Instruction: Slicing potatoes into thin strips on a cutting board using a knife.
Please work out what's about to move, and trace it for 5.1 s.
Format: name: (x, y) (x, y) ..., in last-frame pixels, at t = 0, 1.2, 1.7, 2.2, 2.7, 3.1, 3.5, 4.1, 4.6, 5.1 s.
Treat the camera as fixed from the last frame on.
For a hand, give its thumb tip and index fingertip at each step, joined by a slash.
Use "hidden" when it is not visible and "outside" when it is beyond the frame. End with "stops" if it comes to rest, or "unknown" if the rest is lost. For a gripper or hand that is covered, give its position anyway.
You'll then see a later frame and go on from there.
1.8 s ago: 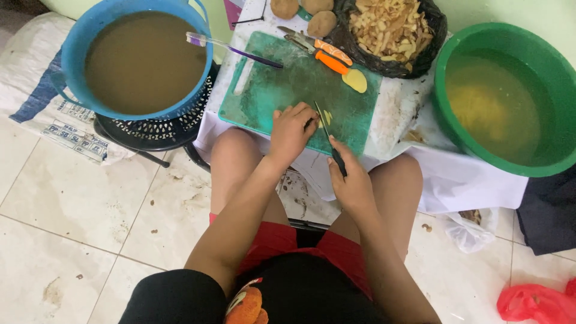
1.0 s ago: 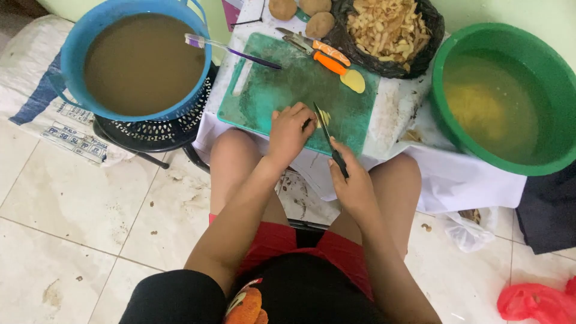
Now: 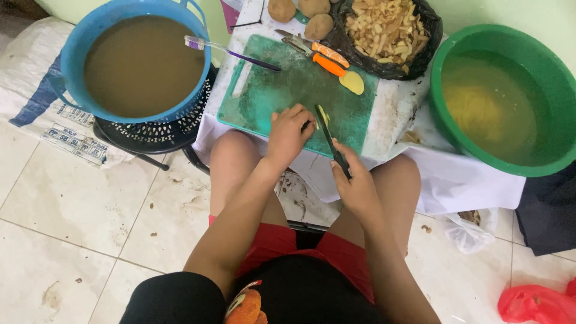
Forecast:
black-handled knife: (332, 143) (330, 145) (335, 148) (333, 150) (343, 146) (340, 150) (340, 150) (340, 147) (352, 150) (349, 154)
left hand: (314, 122)/(313, 124) (313, 124)/(312, 125) (311, 123)/(311, 126) (313, 123)/(313, 124) (317, 123)/(316, 123) (317, 123)/(316, 124) (316, 123)/(315, 125) (315, 125)/(315, 126) (318, 115)/(319, 114) (341, 155)/(345, 133)
right hand: (334, 162)/(333, 142) (334, 164)/(331, 144) (337, 167)/(336, 147) (335, 167)/(334, 147) (348, 168)/(346, 146) (346, 170)/(341, 148) (343, 170)/(339, 150) (344, 168)/(341, 148) (356, 168)/(351, 148) (348, 173)/(347, 154)

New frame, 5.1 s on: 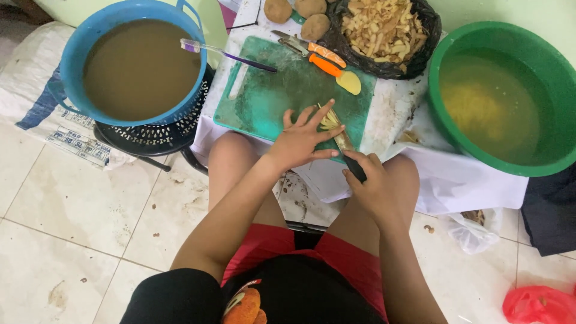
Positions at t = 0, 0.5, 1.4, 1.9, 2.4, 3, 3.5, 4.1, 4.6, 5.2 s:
black-handled knife: (347, 151) (380, 156) (340, 156) (372, 149) (381, 144) (359, 161) (357, 161) (381, 154) (474, 118) (507, 113)
yellow potato slice: (329, 119) (328, 117) (332, 117) (353, 106) (363, 107) (335, 130) (334, 127) (360, 113) (459, 94) (466, 96)
left hand: (338, 153)/(342, 130) (330, 135)/(337, 115) (324, 120)/(325, 120) (321, 112)/(320, 111) (320, 133)/(318, 124) (325, 129)/(327, 118) (320, 130)/(320, 126) (313, 115)/(315, 117) (319, 126)/(317, 121) (318, 121)/(318, 112)
right hand: (345, 170)/(344, 151) (393, 178)/(390, 160) (348, 162)/(346, 148) (382, 154)/(379, 141) (387, 148)/(387, 136) (368, 168)/(364, 155) (367, 168)/(363, 155) (394, 161)/(391, 148) (481, 124)/(483, 122) (509, 137)/(518, 118)

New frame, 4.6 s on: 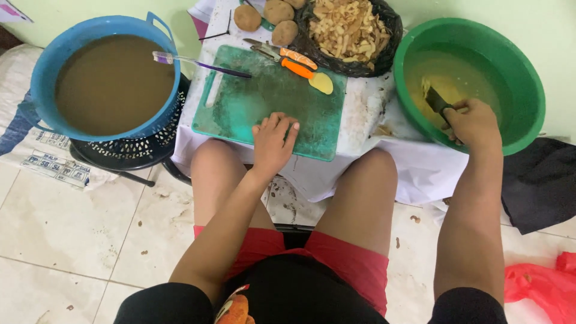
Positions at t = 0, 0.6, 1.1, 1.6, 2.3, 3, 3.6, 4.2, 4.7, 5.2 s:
black-handled knife: (443, 109) (471, 102) (397, 109) (375, 127) (320, 145) (321, 138) (311, 142) (315, 141) (315, 147) (314, 142)
yellow potato slice: (321, 83) (321, 83) (326, 87) (325, 84) (295, 120) (294, 122) (296, 123) stops
left hand: (297, 127)/(295, 123) (296, 122)/(295, 114) (324, 92)/(326, 84) (328, 72)/(321, 79) (291, 106)/(285, 108) (292, 123)/(293, 118) (293, 125)/(292, 127) (294, 120)/(296, 122) stops
right hand: (450, 114)/(452, 113) (476, 124)/(481, 106) (409, 127)/(410, 117) (383, 141)/(382, 133) (326, 165)/(329, 155) (324, 156)/(322, 140) (312, 159)/(312, 142) (318, 159)/(317, 141) (320, 167)/(318, 149) (317, 159)/(315, 143)

